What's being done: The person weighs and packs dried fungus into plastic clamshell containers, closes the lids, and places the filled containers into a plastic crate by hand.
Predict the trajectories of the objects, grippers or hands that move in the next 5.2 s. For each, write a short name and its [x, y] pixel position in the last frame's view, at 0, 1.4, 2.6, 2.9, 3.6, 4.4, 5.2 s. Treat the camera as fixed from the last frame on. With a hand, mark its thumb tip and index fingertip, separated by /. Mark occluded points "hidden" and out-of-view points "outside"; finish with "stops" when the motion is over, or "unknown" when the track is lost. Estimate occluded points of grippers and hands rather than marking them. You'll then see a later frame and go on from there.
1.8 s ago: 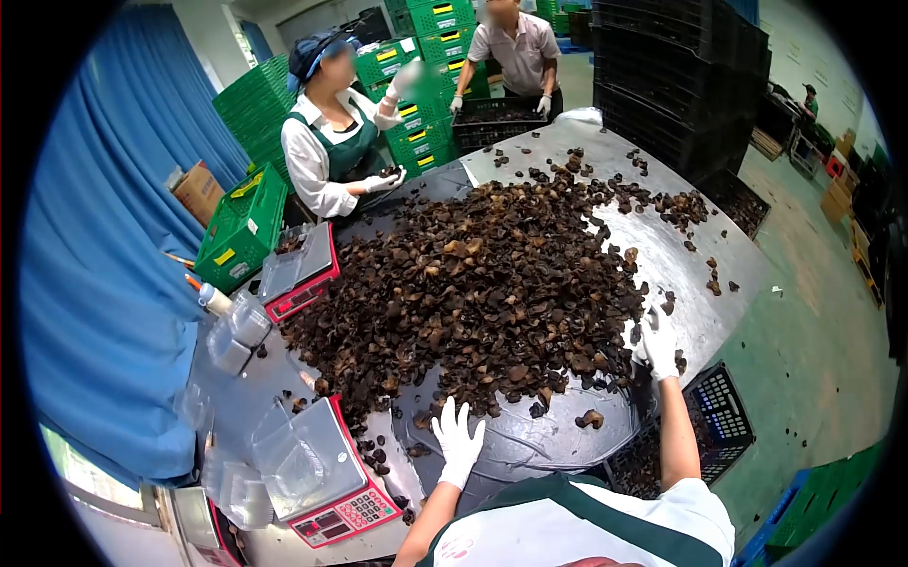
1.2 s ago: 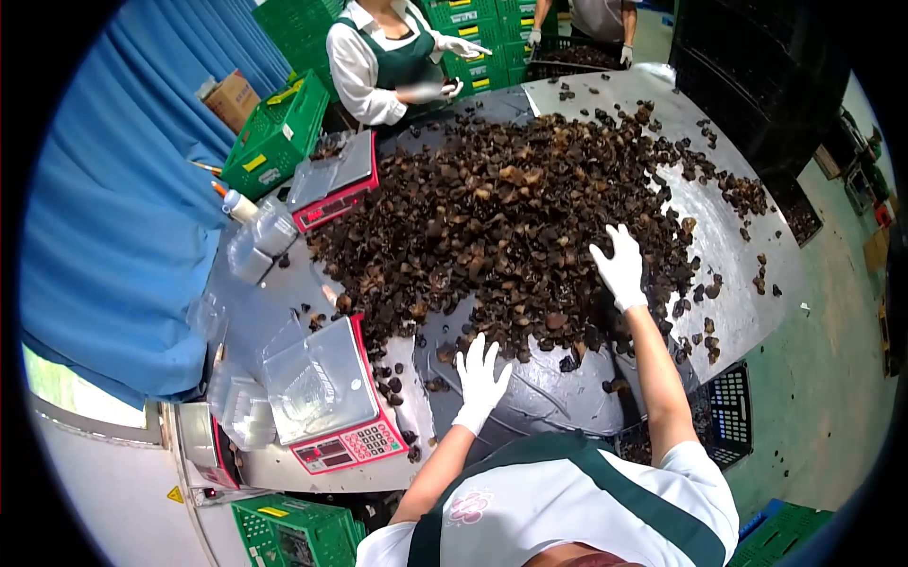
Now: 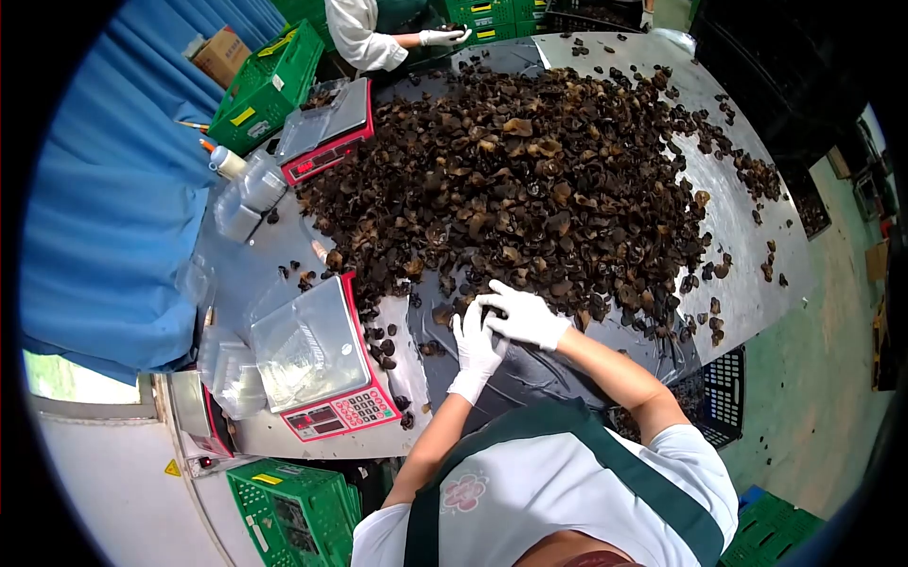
handful of dried fungus: hidden hidden [496, 361] [502, 379] [511, 377] [507, 369] [533, 381]
left hand: [506, 335]/[491, 308] [480, 283]/[466, 261] [462, 341]/[447, 313] [494, 388]/[489, 369] [495, 391]/[480, 357] [477, 360]/[469, 343] [514, 400]/[507, 345]
right hand: [491, 321]/[484, 301] [539, 238]/[544, 223] [544, 300]/[551, 281] [528, 386]/[524, 368] [541, 399]/[539, 375] [535, 352]/[533, 330] [554, 399]/[560, 347]

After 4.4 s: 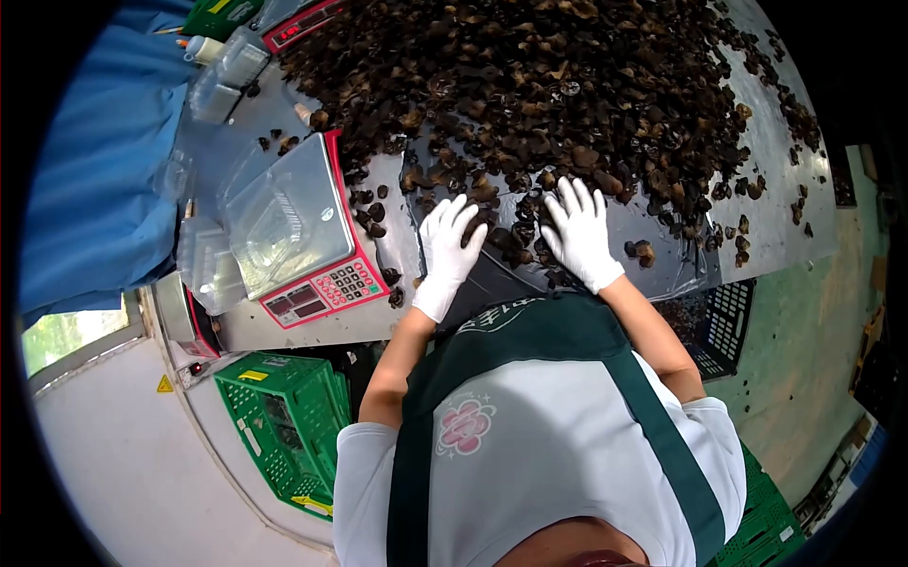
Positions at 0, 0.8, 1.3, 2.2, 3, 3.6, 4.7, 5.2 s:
handful of dried fungus: [516, 241] [546, 260] [551, 242] [498, 223] [414, 203] [263, 223] [257, 238] [257, 238]
handful of dried fungus: hidden hidden hidden hidden [486, 261] [486, 261] [508, 250] [484, 217]
left hand: [481, 228]/[473, 207] [521, 280]/[518, 213] [540, 270]/[550, 211] [507, 202]/[510, 191] [386, 182]/[426, 171] [275, 222]/[244, 209] [520, 250]/[519, 245] [454, 190]/[477, 183]
right hand: [550, 225]/[550, 199] [566, 285]/[580, 224] [560, 255]/[561, 212] [577, 221]/[578, 185] [562, 238]/[559, 212] [544, 232]/[542, 212] [562, 218]/[568, 203] [556, 199]/[557, 189]

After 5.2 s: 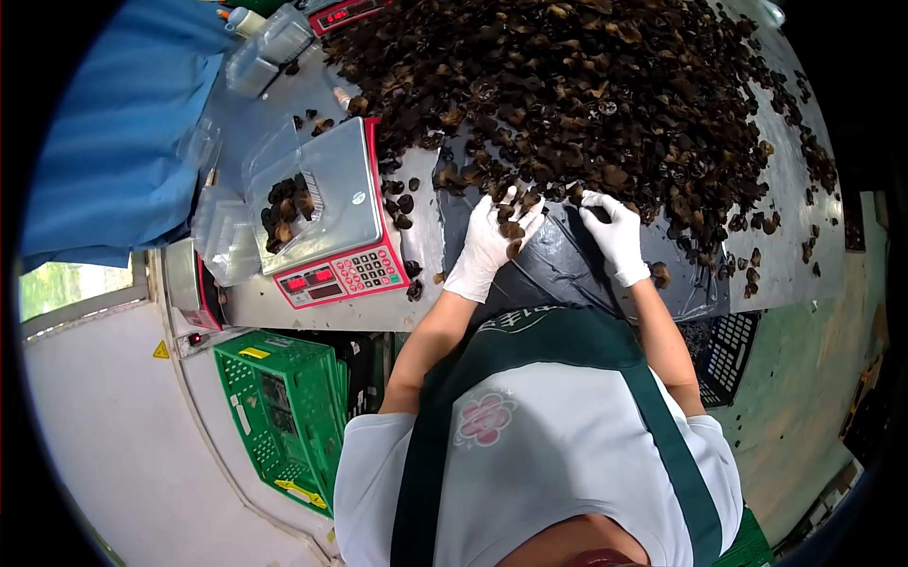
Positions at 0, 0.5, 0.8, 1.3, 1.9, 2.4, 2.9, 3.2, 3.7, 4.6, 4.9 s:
handful of dried fungus: [514, 221] [518, 204] [516, 206] [519, 205] [454, 192] [294, 198] hidden hidden hidden hidden hidden
handful of dried fungus: hidden hidden hidden hidden hidden hidden hidden hidden [600, 224] [538, 210] [531, 215]
left hand: [488, 192]/[511, 187] [498, 189]/[518, 176] [496, 189]/[517, 177] [492, 188]/[516, 174] [427, 169]/[448, 171] [290, 182]/[278, 176] [495, 185]/[461, 149] [484, 180]/[475, 169] [553, 185]/[543, 163] [513, 191]/[541, 177] [497, 187]/[535, 177]
right hand: [585, 212]/[587, 203] [545, 191]/[548, 180] [521, 226]/[512, 186] [546, 234]/[554, 223] [672, 242]/[669, 235] [730, 274]/[737, 263] [551, 121]/[560, 86] [542, 156]/[542, 141] [600, 222]/[610, 204] [547, 222]/[543, 187] [608, 182]/[613, 162]

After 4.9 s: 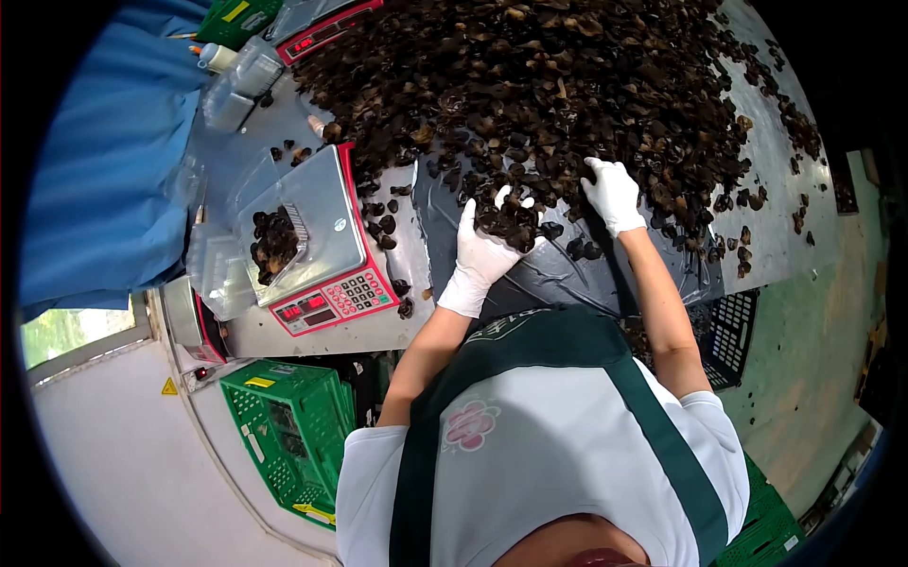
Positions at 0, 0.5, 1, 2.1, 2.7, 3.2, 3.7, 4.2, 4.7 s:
handful of dried fungus: [508, 223] [480, 221] [278, 234] hidden hidden hidden hidden hidden hidden
brown piece of dried fungus: hidden hidden hidden hidden hidden hidden [514, 302] [517, 300] [505, 244]
left hand: [471, 199]/[508, 184] [455, 201]/[478, 188] [275, 227]/[257, 215] [515, 225]/[513, 212] [459, 210]/[461, 192] [526, 233]/[532, 224] [533, 259]/[546, 259] [527, 250]/[542, 261] [484, 218]/[515, 208]
right hand: [583, 179]/[587, 159] [640, 205]/[639, 197] [727, 277]/[733, 268] [591, 204]/[589, 192] [735, 282]/[740, 275] [598, 223]/[606, 216] [583, 226]/[593, 215] [571, 206]/[576, 189] [549, 143]/[547, 133]

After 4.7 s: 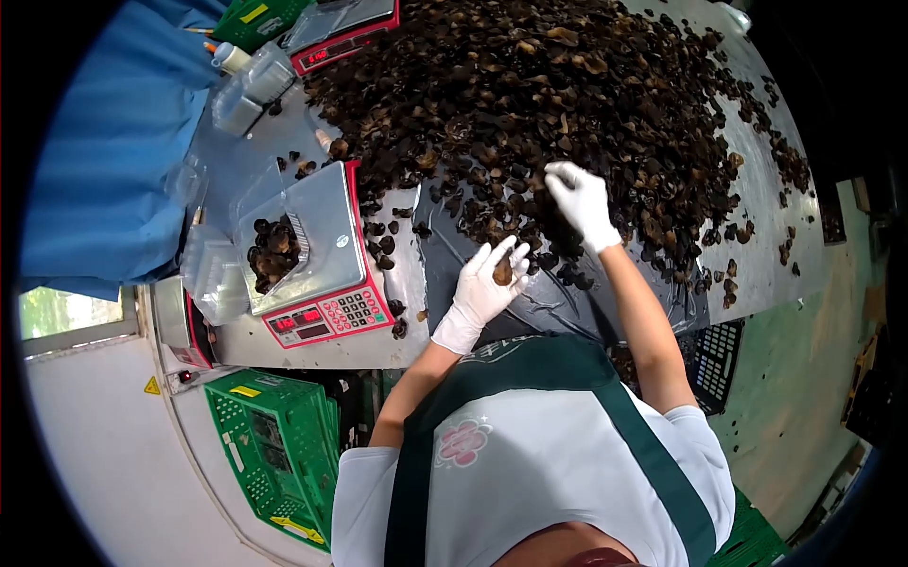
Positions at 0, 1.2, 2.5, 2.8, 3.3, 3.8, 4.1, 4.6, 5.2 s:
left hand: [483, 245]/[513, 237] [418, 244]/[430, 249] [222, 274]/[221, 264] [229, 265]/[225, 257] [227, 249]/[225, 241] [213, 261]/[214, 252] [231, 257]/[226, 244] [274, 268]/[267, 250] [285, 273]/[278, 259]
right hand: [550, 176]/[548, 166] [549, 260]/[549, 247] [268, 230]/[272, 218] [273, 230]/[279, 219] [275, 219]/[281, 222] [657, 285]/[664, 275] [708, 342]/[730, 344] [455, 217]/[464, 205] [311, 269]/[308, 248]

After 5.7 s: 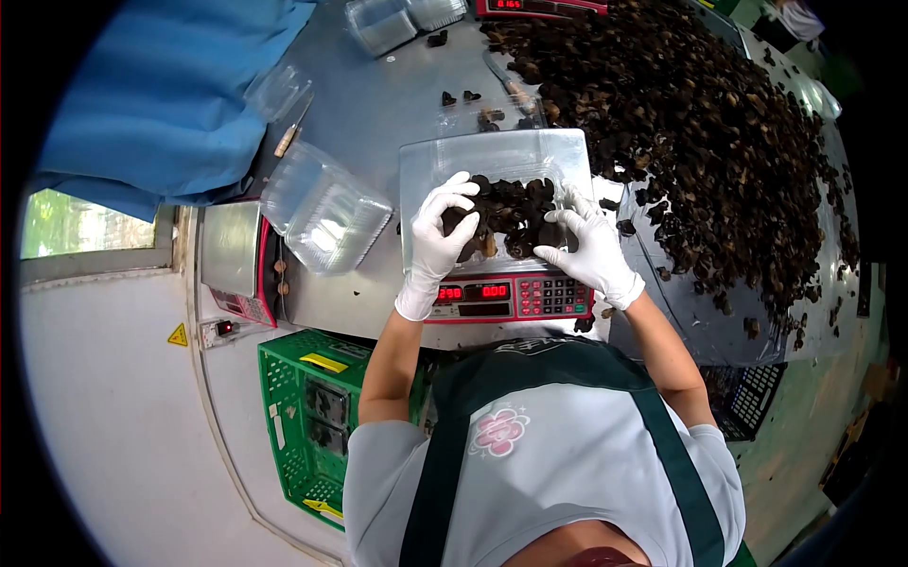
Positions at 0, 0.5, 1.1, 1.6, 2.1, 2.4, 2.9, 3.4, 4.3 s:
left hand: [473, 216]/[469, 209] [475, 215]/[470, 210] [513, 233]/[524, 202] [445, 208]/[445, 189] [420, 221]/[421, 203] [426, 208]/[429, 192] [427, 206]/[430, 193] [421, 207]/[424, 193] [418, 215]/[420, 201]
right hand: [541, 250]/[554, 218] [535, 214]/[544, 197] [772, 317]/[775, 313] [737, 278]/[743, 269] [685, 217]/[684, 217] [701, 186]/[707, 181] [674, 179]/[676, 178] [703, 157]/[693, 167] [655, 200]/[658, 198]

